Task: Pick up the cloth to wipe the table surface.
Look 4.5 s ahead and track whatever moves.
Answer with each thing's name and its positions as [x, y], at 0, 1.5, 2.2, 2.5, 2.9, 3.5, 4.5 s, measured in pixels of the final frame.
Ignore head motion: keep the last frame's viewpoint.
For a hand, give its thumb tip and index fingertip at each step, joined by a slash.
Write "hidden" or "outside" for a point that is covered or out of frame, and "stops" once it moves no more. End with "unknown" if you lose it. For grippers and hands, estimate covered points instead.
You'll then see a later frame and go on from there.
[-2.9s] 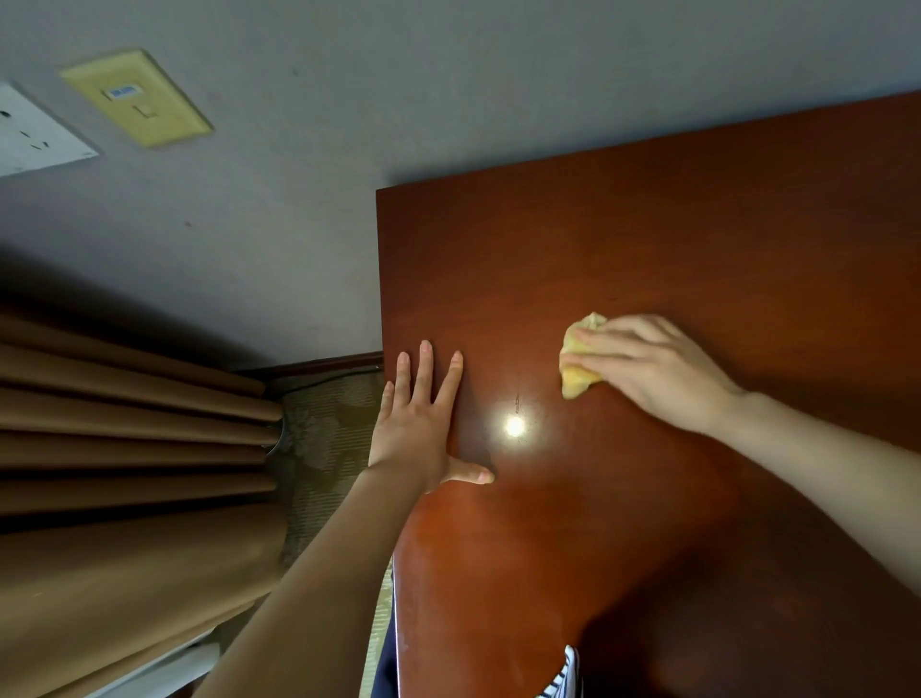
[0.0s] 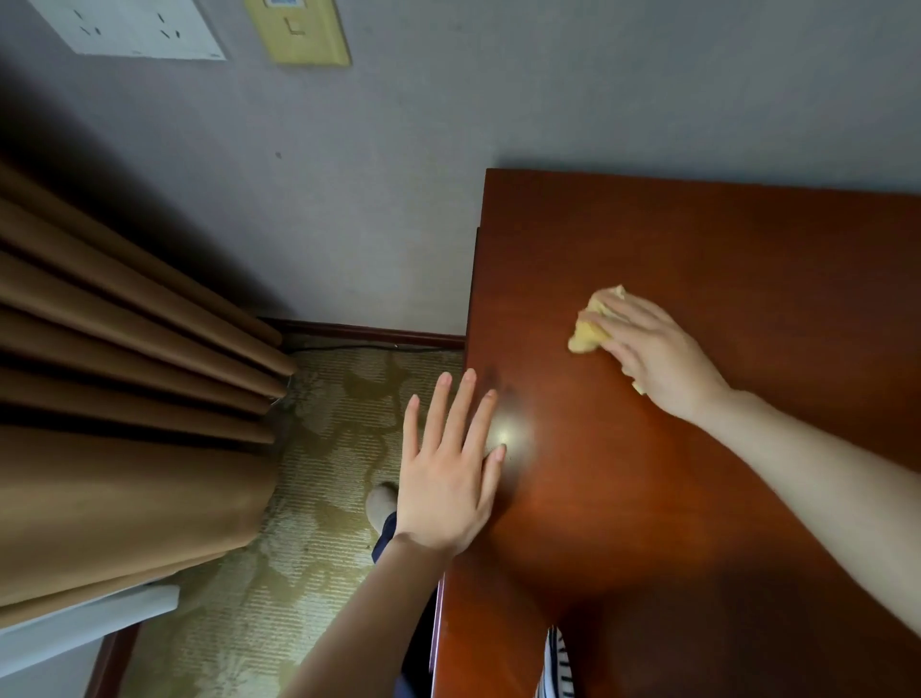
yellow cleaning cloth: [599, 325] [716, 206] [605, 205] [801, 232] [703, 224] [512, 177] [665, 191]
left hand: [490, 432]/[479, 385] [531, 292]/[496, 247] [525, 289]/[488, 249] [526, 288]/[491, 249] [521, 292]/[496, 247] stops
right hand: [604, 328]/[586, 294] [706, 206]/[708, 192] [615, 224]/[608, 200] [792, 244]/[801, 219] [687, 231]/[695, 206] [503, 181]/[492, 164] [659, 200]/[657, 177]

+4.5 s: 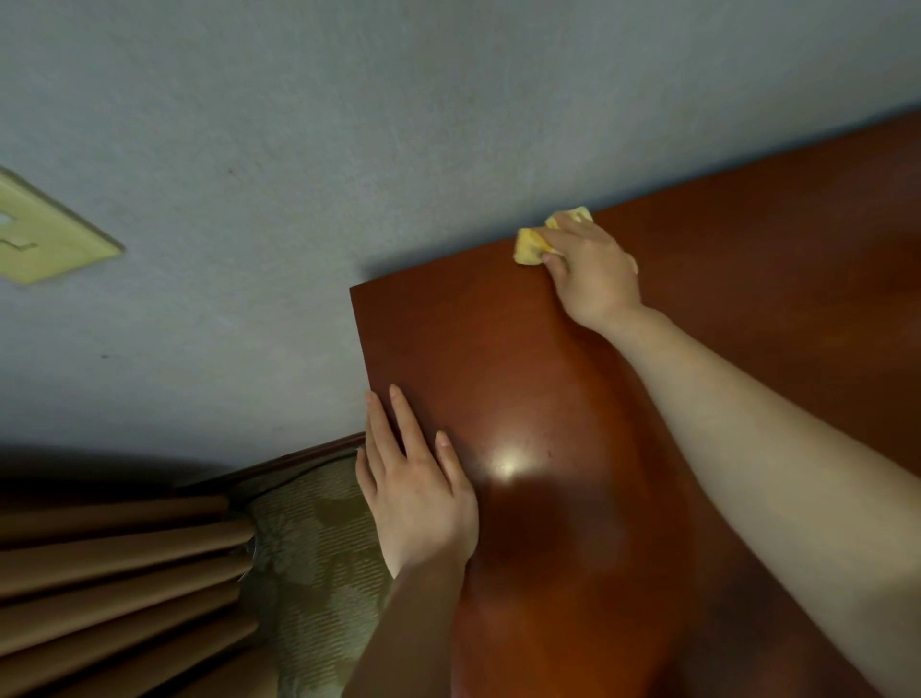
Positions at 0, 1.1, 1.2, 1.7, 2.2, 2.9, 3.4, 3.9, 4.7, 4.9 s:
yellow cleaning cloth: [551, 239] [662, 267] [695, 231] [565, 319] [589, 475] [596, 214] [498, 342] [528, 543] outside outside
left hand: [436, 433]/[390, 386] [448, 433]/[382, 385] [447, 433]/[383, 384] [448, 432]/[391, 383] [449, 433]/[394, 381] [447, 432]/[395, 383] [440, 440]/[386, 396] [491, 648]/[424, 570] outside outside
right hand: [548, 252]/[537, 226] [675, 285]/[664, 253] [698, 249]/[694, 220] [560, 358]/[542, 323] [606, 504]/[571, 482] [595, 227]/[588, 208] [501, 368]/[470, 336] [537, 589]/[486, 557] outside outside

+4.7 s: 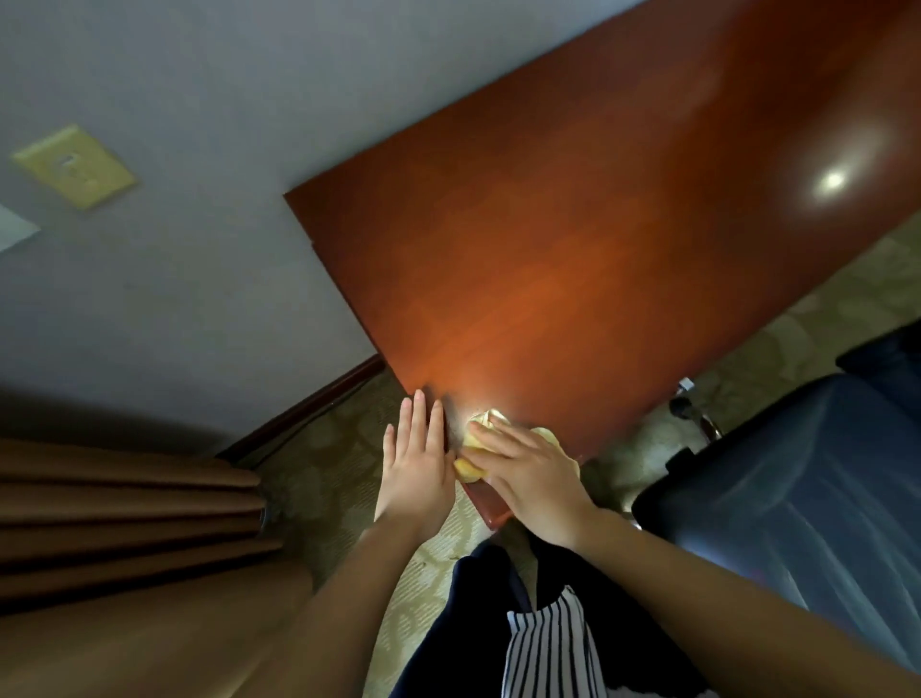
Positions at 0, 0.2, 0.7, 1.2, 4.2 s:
yellow cleaning cloth: [485, 443] [500, 464] [666, 334] [813, 215] [580, 193]
left hand: [446, 442]/[432, 393] [477, 428]/[461, 373] [590, 371]/[556, 288] [603, 360]/[541, 266] [513, 274]/[456, 201]
right hand: [488, 489]/[465, 461] [510, 493]/[492, 471] [679, 358]/[658, 331] [818, 222]/[807, 202] [595, 188]/[567, 181]

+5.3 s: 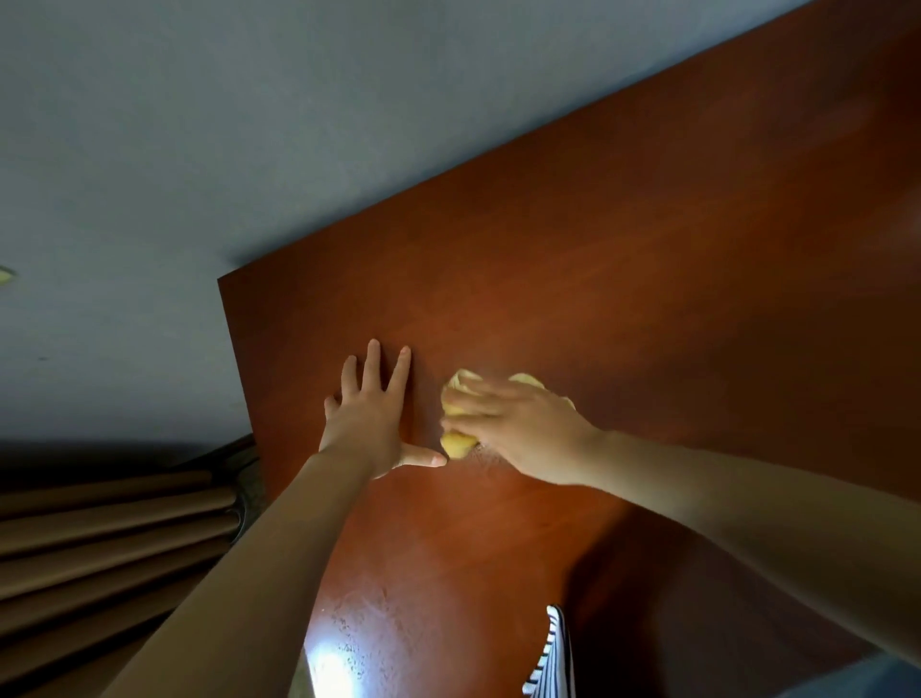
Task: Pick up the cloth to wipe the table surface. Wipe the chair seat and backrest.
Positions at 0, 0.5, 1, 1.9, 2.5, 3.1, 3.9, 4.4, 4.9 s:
yellow cleaning cloth: [468, 410] [475, 302] [482, 202] [413, 323] [377, 521] outside outside hidden hidden
left hand: [446, 460]/[405, 342] [422, 418]/[387, 297] [420, 405]/[367, 288] [396, 437]/[346, 369] [292, 594]/[266, 533] outside outside unknown

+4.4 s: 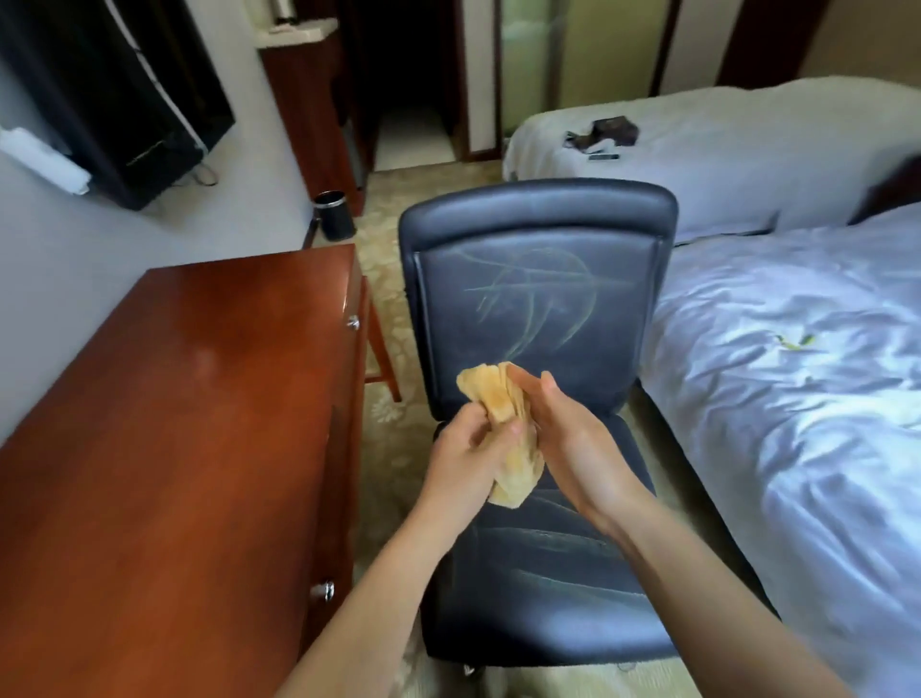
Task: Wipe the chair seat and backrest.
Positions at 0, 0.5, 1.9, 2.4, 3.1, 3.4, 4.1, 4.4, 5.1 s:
yellow cleaning cloth: [504, 427] [493, 461] [481, 406] [487, 420] [498, 421] [505, 424] [522, 424] [518, 414] [484, 435]
left hand: [520, 421]/[522, 407] [482, 426]/[499, 423] [479, 404]/[474, 390] [469, 389]/[484, 392] [469, 383]/[485, 391] [458, 372]/[476, 377] [504, 405]/[501, 391] [473, 396]/[475, 392] [460, 372]/[473, 368]
right hand: [536, 376]/[489, 372] [504, 459]/[524, 413] [480, 389]/[479, 373] [509, 390]/[502, 379] [505, 388]/[499, 410] [526, 384]/[515, 397] [531, 385]/[513, 388] [543, 384]/[529, 385] [508, 444]/[494, 416]

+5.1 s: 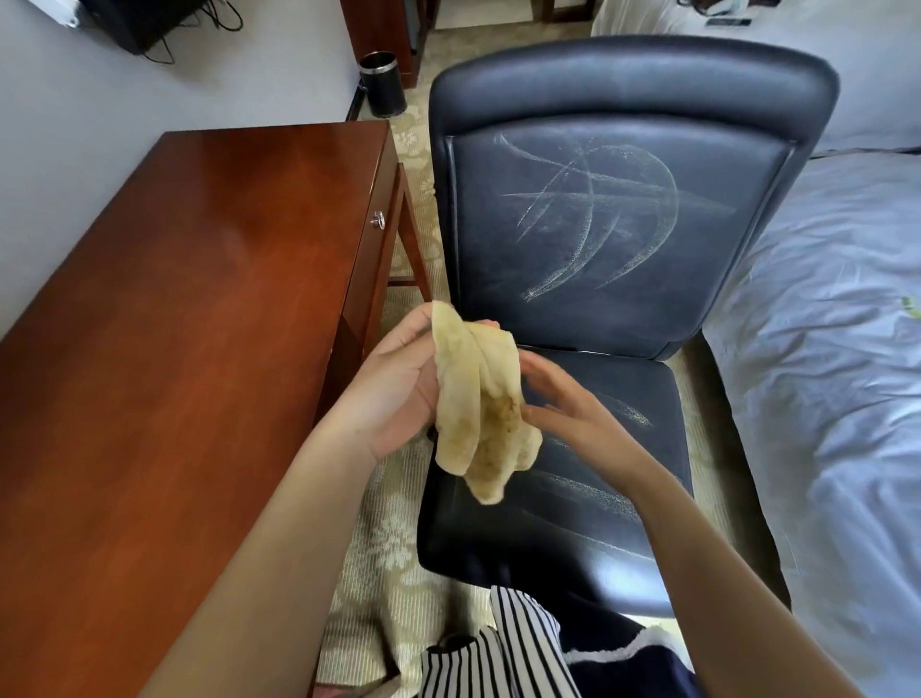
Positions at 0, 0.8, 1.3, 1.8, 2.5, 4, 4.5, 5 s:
yellow cleaning cloth: [482, 400] [539, 445] [549, 476] [631, 508] [456, 448] [429, 492] [524, 562] [699, 524]
left hand: [455, 320]/[475, 316] [520, 475]/[524, 472] [485, 492]/[504, 480] [465, 536]/[468, 513] [479, 546]/[419, 510] [467, 572]/[415, 549] [455, 565]/[432, 541] [495, 524]/[459, 503]
right hand: [514, 408]/[502, 370] [566, 429]/[532, 431] [562, 462]/[534, 465] [626, 485]/[633, 497] [459, 453]/[452, 441] [419, 514]/[411, 498] [523, 593]/[509, 583] [692, 534]/[702, 527]

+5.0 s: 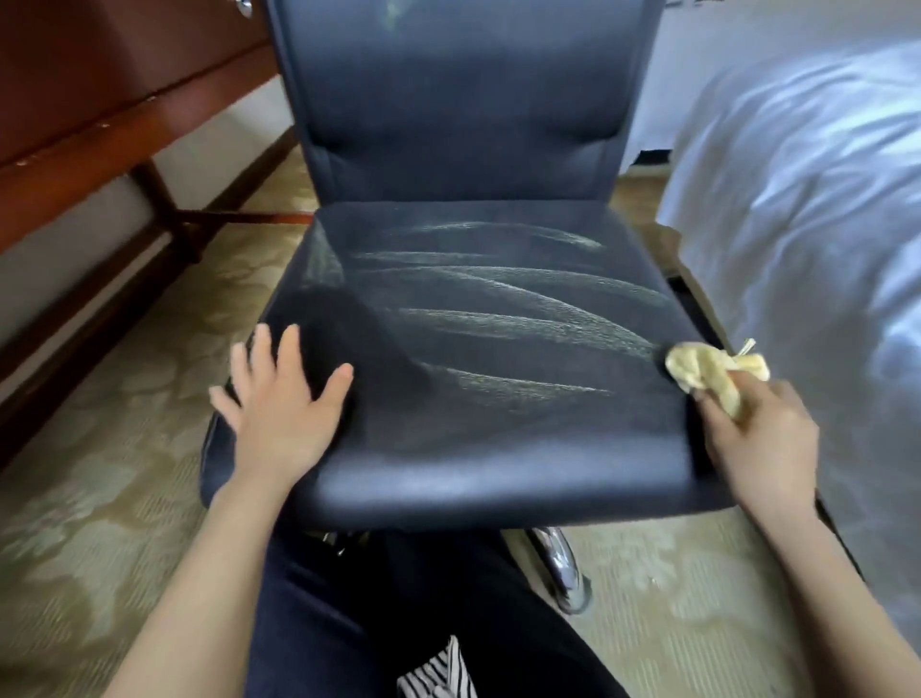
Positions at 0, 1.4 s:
left hand: [337, 363]/[277, 326] [398, 379]/[387, 350]
right hand: [700, 391]/[716, 384] [667, 371]/[687, 392]

